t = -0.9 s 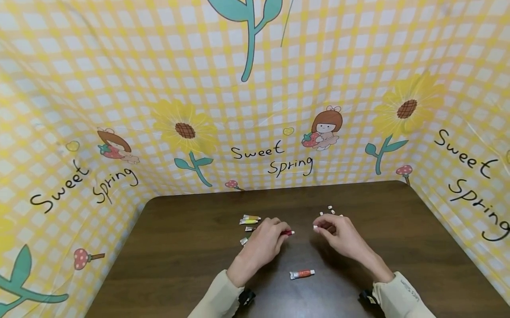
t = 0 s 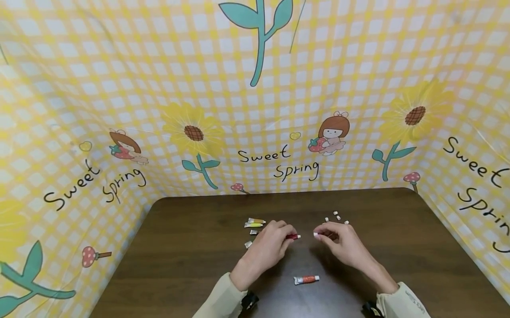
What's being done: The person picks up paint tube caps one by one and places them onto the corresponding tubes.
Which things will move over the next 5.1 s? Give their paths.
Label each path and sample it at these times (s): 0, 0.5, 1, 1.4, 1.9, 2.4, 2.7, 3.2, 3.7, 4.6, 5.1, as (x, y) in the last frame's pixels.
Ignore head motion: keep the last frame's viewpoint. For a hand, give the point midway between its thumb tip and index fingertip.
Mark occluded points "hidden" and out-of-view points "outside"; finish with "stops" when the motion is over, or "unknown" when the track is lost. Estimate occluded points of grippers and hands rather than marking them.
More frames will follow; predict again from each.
small white tube cap: (316, 234) (313, 235) (312, 237) (310, 236) (305, 235) stops
right hand: (305, 233) (302, 236) (301, 237) (300, 236) (295, 234) stops

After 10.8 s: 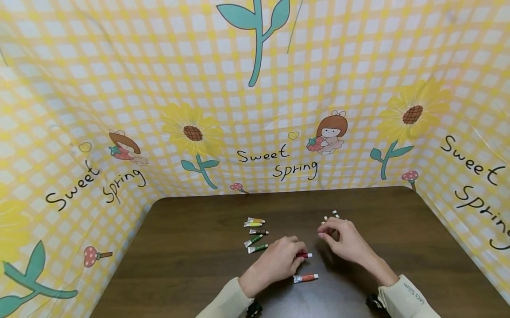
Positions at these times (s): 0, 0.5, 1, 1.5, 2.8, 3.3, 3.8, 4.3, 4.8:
dark red paint tube: (302, 255) (304, 262) (305, 264) stops
small white tube cap: (310, 255) (312, 262) (312, 265) stops
left hand: (296, 255) (297, 262) (298, 263) (298, 263) (290, 252) (282, 247) (272, 245) (263, 245) (257, 244)
right hand: (309, 233) (318, 227) (324, 228) (327, 227) (319, 224) (316, 223) (313, 222) stops

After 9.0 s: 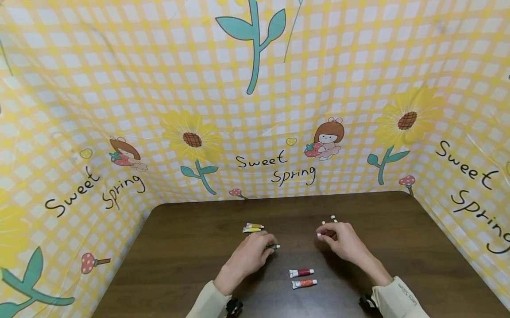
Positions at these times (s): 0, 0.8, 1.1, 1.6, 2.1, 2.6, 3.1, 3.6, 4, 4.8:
dark green paint tube: (271, 246) (273, 244) (274, 242) (277, 238) (279, 238) (282, 240) (285, 242) (287, 243) stops
small white tube cap: (319, 235) (314, 237) (313, 237) (312, 235) (307, 236) (305, 238) (303, 240) (301, 242) (300, 244) (297, 245)
left hand: (267, 247) (268, 243) (270, 241) (273, 237) (275, 237) (277, 238) (280, 241) (282, 242) stops
right hand: (308, 234) (303, 236) (302, 237) (301, 235) (297, 236) (294, 238) (293, 239) (292, 241) (290, 243) (289, 244)

